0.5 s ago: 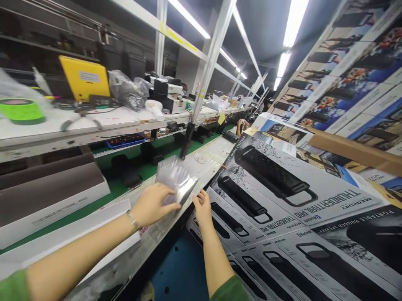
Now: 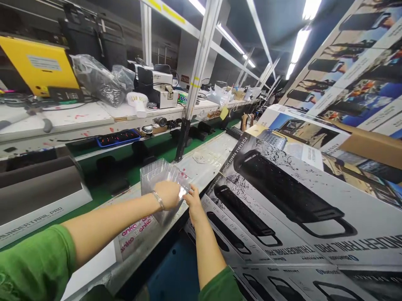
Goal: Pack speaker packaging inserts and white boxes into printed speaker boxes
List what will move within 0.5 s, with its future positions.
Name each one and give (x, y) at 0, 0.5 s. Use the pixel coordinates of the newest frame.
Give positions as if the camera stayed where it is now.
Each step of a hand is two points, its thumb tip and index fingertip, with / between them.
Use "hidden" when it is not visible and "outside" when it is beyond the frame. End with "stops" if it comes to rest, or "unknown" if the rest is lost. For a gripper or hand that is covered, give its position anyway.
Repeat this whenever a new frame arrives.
clear plastic insert tray: (165, 186) (130, 214)
left hand: (176, 197)/(172, 200) (65, 203)/(89, 218)
right hand: (184, 195)/(188, 185) (156, 208)/(160, 189)

